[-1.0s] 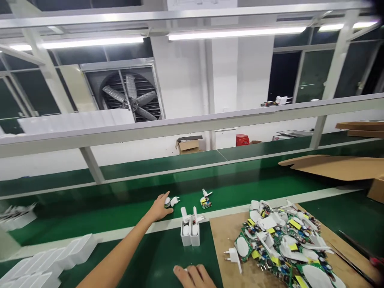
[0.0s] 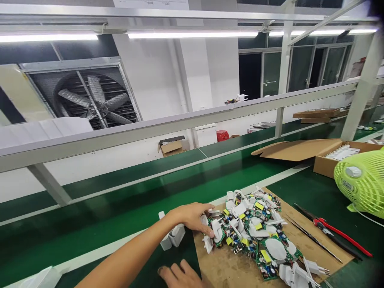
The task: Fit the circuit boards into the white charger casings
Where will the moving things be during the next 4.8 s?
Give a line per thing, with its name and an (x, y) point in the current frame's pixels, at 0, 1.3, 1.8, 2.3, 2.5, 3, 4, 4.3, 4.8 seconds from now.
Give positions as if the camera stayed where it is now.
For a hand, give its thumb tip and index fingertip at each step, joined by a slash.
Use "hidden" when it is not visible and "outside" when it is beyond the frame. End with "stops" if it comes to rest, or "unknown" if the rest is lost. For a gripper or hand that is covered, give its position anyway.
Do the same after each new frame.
white charger casing with board fitted: (166, 242) (153, 252) stops
white charger casing: outside outside (52, 286) outside outside outside outside stops
left hand: (211, 236)/(217, 210) (148, 276)/(144, 224) (68, 275)/(65, 266) outside outside outside/(130, 279) outside/(135, 273) outside/(136, 273) outside/(139, 273)

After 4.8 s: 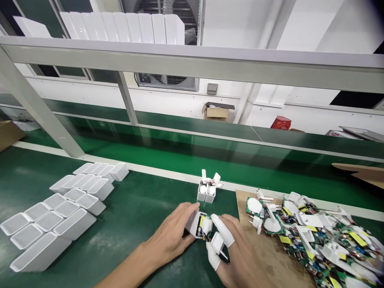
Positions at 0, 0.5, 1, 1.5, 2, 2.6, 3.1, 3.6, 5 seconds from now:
white charger casing: (194, 224) (198, 229) (201, 228) (202, 228) (201, 233) (192, 191) stops
white charger casing: (120, 171) (120, 171) (120, 171) (120, 171) (120, 171) (120, 171) (118, 174) (164, 192) (183, 218)
green circuit board with plug: (205, 227) (200, 225) (202, 226) (203, 224) (203, 220) (193, 186) stops
green circuit board with plug: (254, 206) (254, 206) (254, 206) (254, 206) (254, 206) (254, 206) (254, 206) (254, 205) (205, 236)
left hand: (193, 230)/(201, 206) (198, 239)/(201, 201) (193, 230)/(196, 206) (196, 232)/(193, 199) (197, 236)/(201, 209) (191, 197)/(190, 173) (139, 159)/(136, 153) (167, 191)/(165, 193) (179, 238)/(184, 196)
right hand: (219, 242)/(213, 217) (212, 242)/(200, 226) (209, 237)/(199, 222) (207, 236)/(200, 221) (212, 227)/(204, 219) unknown

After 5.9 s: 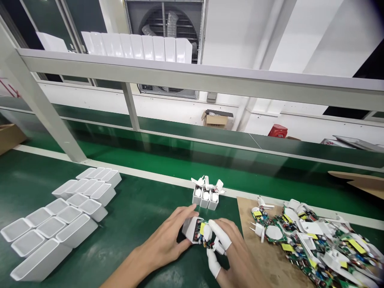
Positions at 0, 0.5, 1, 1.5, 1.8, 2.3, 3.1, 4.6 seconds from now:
white charger casing: (191, 229) (194, 229) (194, 229) (195, 229) (200, 235) (197, 234) (201, 234) (200, 238)
left hand: (189, 235)/(196, 205) (191, 237)/(197, 205) (193, 237)/(197, 205) (194, 239)/(197, 205) (200, 251)/(204, 211) (189, 225)/(196, 205) (194, 230)/(200, 213) (205, 254)/(196, 205)
right hand: (219, 246)/(209, 223) (221, 245)/(211, 220) (221, 246)/(212, 221) (220, 247)/(213, 220) (214, 248)/(209, 223) (206, 246)/(201, 224) (210, 241)/(200, 226) (208, 238)/(203, 226)

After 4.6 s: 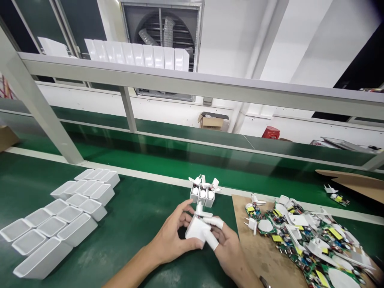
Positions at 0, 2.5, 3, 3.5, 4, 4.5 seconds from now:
white charger casing: (197, 231) (176, 161) stops
white charger casing: (112, 178) (112, 178) (112, 178) (118, 184) (189, 200) (188, 208)
green circuit board with plug: (252, 210) (252, 210) (252, 210) (252, 210) (249, 216) (246, 219)
left hand: (202, 246)/(194, 201) (167, 168)/(162, 155) (96, 175)/(92, 171) (125, 180)/(123, 175) (195, 206)/(189, 208) (190, 219)/(191, 209)

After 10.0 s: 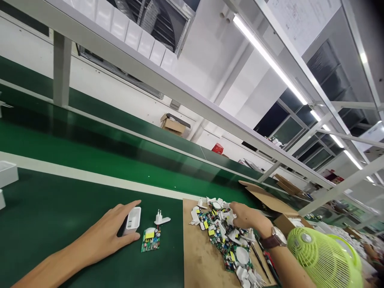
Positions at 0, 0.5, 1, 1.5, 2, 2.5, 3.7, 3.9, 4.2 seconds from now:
white charger casing: (133, 220) (131, 224) (132, 223) (141, 227) (140, 228) (140, 228) (141, 229) (146, 234) (147, 233)
green circuit board with plug: (151, 238) (149, 243) (149, 233) (153, 227) (153, 228) (153, 228) (153, 230) (152, 235) (147, 231)
left hand: (135, 229)/(139, 202) (131, 236)/(138, 200) (127, 242)/(138, 200) (135, 237)/(148, 200) (134, 236)/(151, 202) (133, 238)/(152, 203) (137, 239)/(153, 205) (140, 246)/(156, 208) (143, 244)/(150, 207)
right hand: (227, 214)/(229, 210) (156, 258)/(141, 234) (165, 238)/(158, 218) (169, 235)/(167, 216) (172, 234)/(165, 216) (170, 234)/(164, 215) (168, 235)/(164, 216) (163, 239)/(161, 219) (157, 242)/(150, 227)

